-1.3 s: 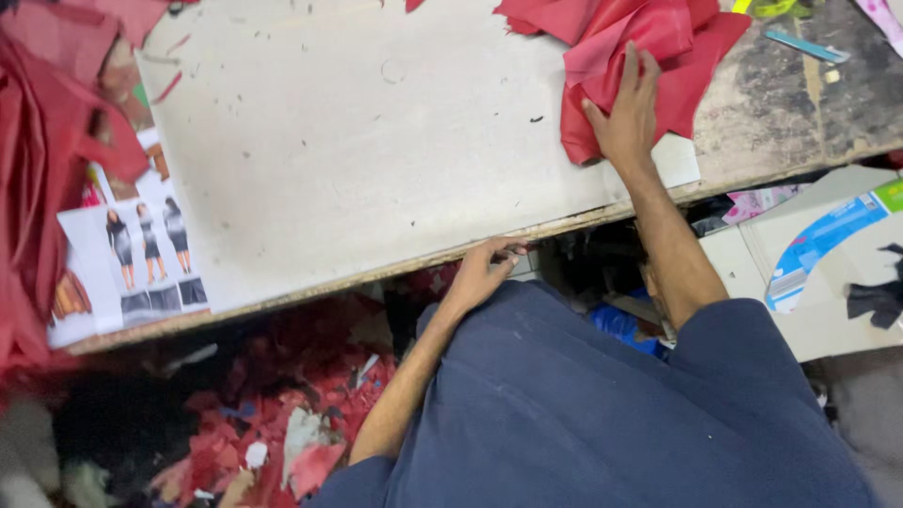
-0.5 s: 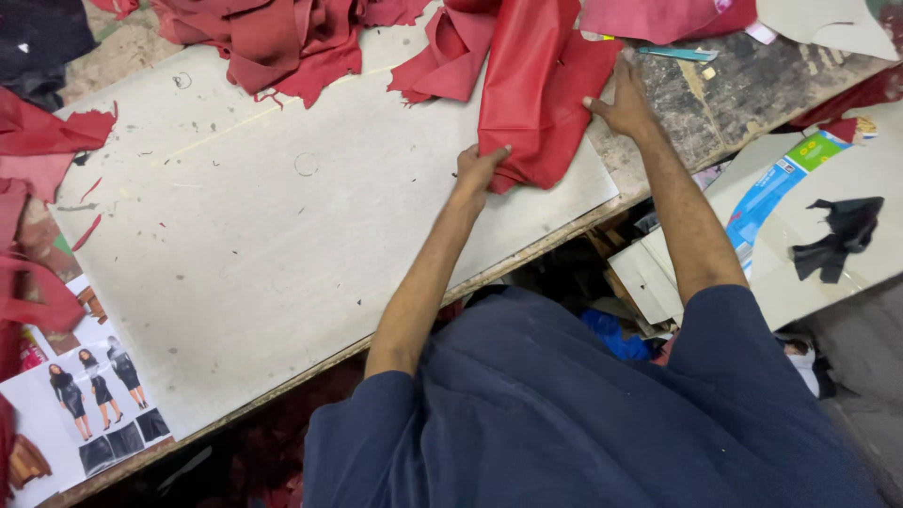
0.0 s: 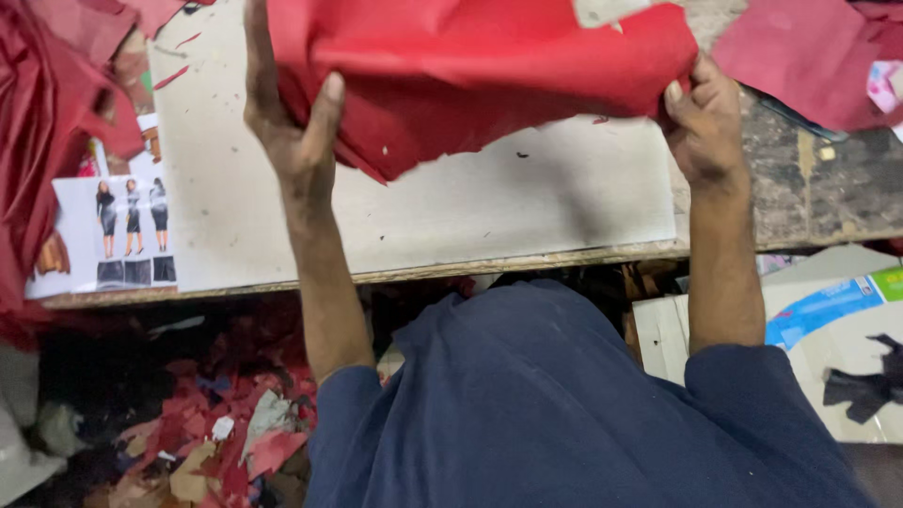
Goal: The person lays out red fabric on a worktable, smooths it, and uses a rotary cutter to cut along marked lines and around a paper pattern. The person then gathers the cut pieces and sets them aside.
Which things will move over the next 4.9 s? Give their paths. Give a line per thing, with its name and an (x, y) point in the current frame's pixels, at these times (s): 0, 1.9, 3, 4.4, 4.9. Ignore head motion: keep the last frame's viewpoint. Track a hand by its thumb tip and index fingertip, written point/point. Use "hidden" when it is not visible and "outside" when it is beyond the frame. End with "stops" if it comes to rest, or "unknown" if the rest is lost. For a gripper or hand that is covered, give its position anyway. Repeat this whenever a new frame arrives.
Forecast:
large red leather hide: (480, 71) hidden (404, 152) (391, 119) (391, 119)
pink pattern piece: (804, 59) hidden hidden hidden (369, 176)

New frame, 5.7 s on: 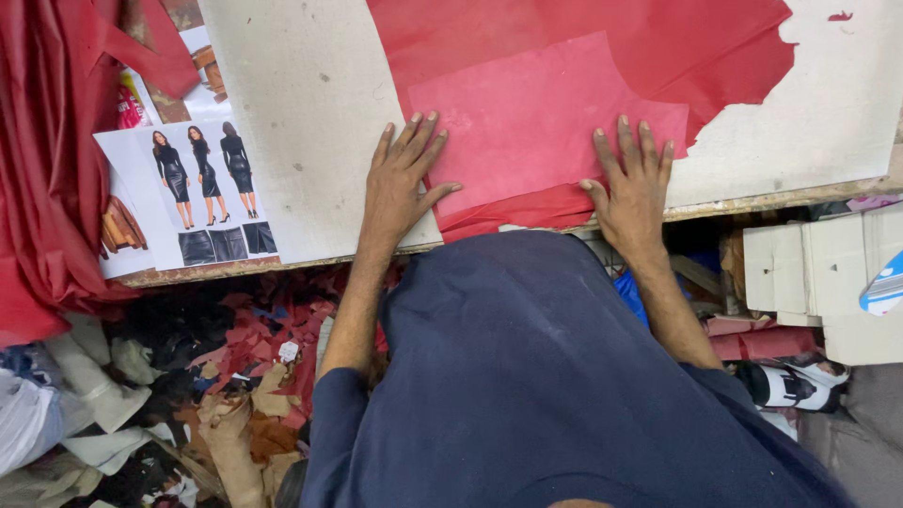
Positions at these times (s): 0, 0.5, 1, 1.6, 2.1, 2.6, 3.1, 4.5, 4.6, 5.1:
pink pattern piece: (536, 124) (560, 131) stops
teal utility knife: hidden hidden hidden hidden hidden hidden (694, 105) (462, 193) (459, 195) (463, 207)
left hand: (461, 190)/(444, 131) (440, 187)/(422, 133) (440, 189)/(431, 138) (444, 166)/(434, 117) (623, 118)/(636, 95) (641, 126)/(645, 89) (659, 132)/(668, 89) (457, 181)/(492, 149) (454, 183)/(491, 149) (446, 197)/(489, 152)
right hand: (581, 181)/(601, 131) (577, 205)/(594, 151) (620, 195)/(644, 137) (757, 185)/(770, 157) unknown

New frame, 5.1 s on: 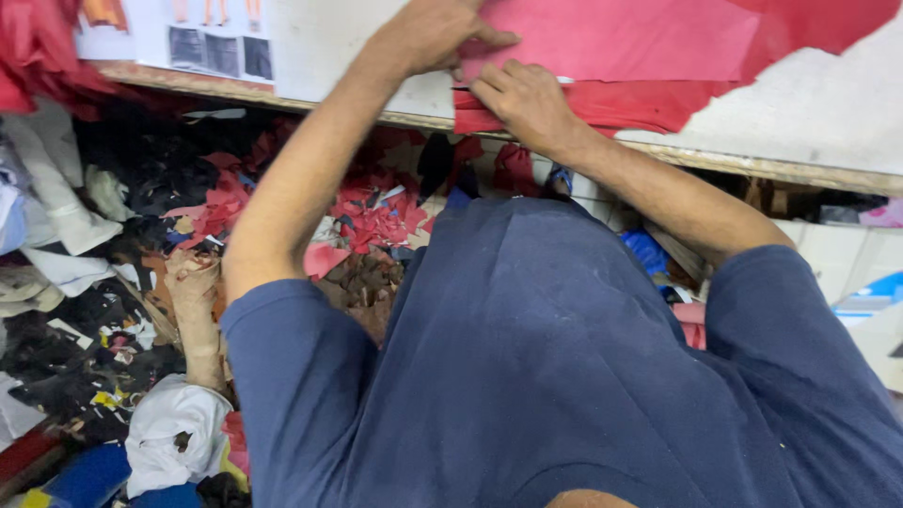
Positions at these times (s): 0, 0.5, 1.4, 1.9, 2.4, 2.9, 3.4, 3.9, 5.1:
pink pattern piece: (614, 38) (614, 38) (614, 38) (614, 38) (614, 38) (614, 38) (614, 38) (614, 38) (630, 17)
teal utility knife: (473, 86) (607, 80) (702, 117) (704, 54) outside outside outside hidden outside
ragged red leather strip: hidden (539, 111) (564, 102) hidden hidden hidden hidden hidden hidden
left hand: (458, 75)/(515, 35) (449, 83)/(505, 42) (447, 65)/(506, 37) outside (552, 13)/outside (535, 14)/outside outside outside outside
right hand: (491, 102)/(479, 89) (613, 95)/(599, 79) (691, 136)/(685, 120) outside unknown

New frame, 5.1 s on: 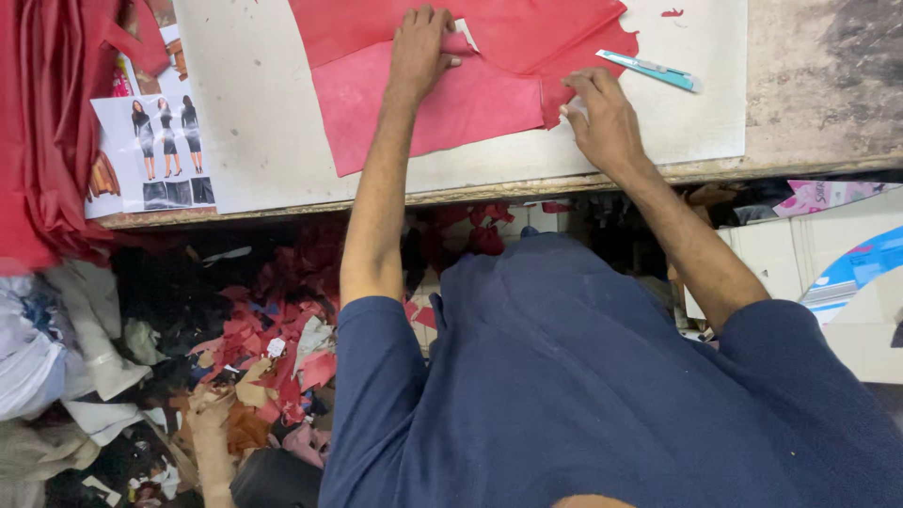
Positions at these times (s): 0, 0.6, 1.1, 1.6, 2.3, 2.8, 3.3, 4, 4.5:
pink pattern piece: (437, 102) (418, 113) (457, 64) (462, 69) (463, 68) (472, 69) (472, 69) (472, 69) (490, 59)
teal utility knife: (652, 71) (652, 71) (652, 71) (652, 71) (657, 57) (642, 60) (607, 72) (603, 75) (611, 71)
left hand: (463, 56)/(454, 18) (426, 103)/(419, 85) (477, 34)/outside (475, 34)/(469, 17) (474, 28)/(469, 13) (498, 47)/outside (470, 48)/outside (469, 46)/outside (490, 37)/(470, 16)
right hand: (568, 108)/(572, 79) (502, 134)/(512, 78) (569, 61)/(580, 43) (577, 68)/(589, 64) (636, 67)/(640, 59) (653, 88)/(658, 72) (603, 93)/(609, 64) (590, 87)/(603, 68) (597, 92)/(612, 90)

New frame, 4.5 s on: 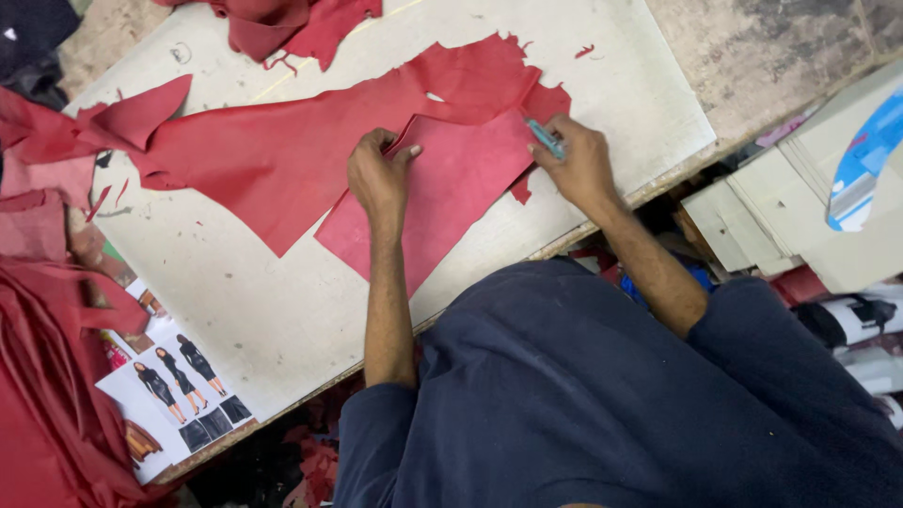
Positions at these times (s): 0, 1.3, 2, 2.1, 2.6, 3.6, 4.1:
pink pattern piece: (437, 186) (542, 136) (542, 136) (542, 136) (542, 136) outside hidden
teal utility knife: (546, 137) (614, 91) (646, 98) (648, 96) (782, 47) (777, 13) (777, 13)
left hand: (421, 148)/(395, 140) (597, 148)/(576, 100) (606, 153)/(581, 104) (606, 151)/(580, 102) (555, 112)/(539, 78) (584, 17)/outside outside
right hand: (539, 145)/(552, 138) (610, 104)/(604, 91) (645, 122)/(634, 111) (652, 115)/(642, 105) (727, 62)/(712, 49) outside unknown

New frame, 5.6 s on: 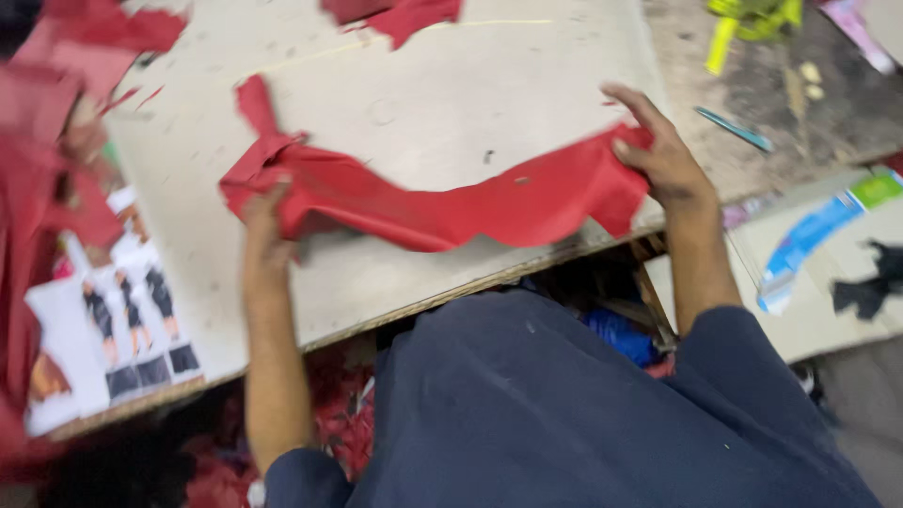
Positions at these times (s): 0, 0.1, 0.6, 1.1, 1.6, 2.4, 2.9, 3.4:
large red leather hide: (423, 214) (360, 120) (372, 160) (788, 162) stops
stack of cardboard patterns: (804, 268) (804, 268) (804, 268) (804, 268) (863, 279) (859, 225) (854, 182) (849, 270)
left hand: (277, 173)/(275, 162) (191, 115)/(198, 111) (224, 179)/(163, 183) (492, 227)/(502, 216) (727, 323)/(772, 279) (772, 183)/(775, 171) (740, 186)/(733, 180) (739, 282)/(789, 282)
right hand: (607, 147)/(607, 92) (621, 74)/(634, 24) (581, 113)/(569, 95) (677, 295)/(684, 301) (792, 306)/(808, 315) (801, 267)/(819, 276) (813, 204)/(850, 180) (781, 302)/(790, 309)

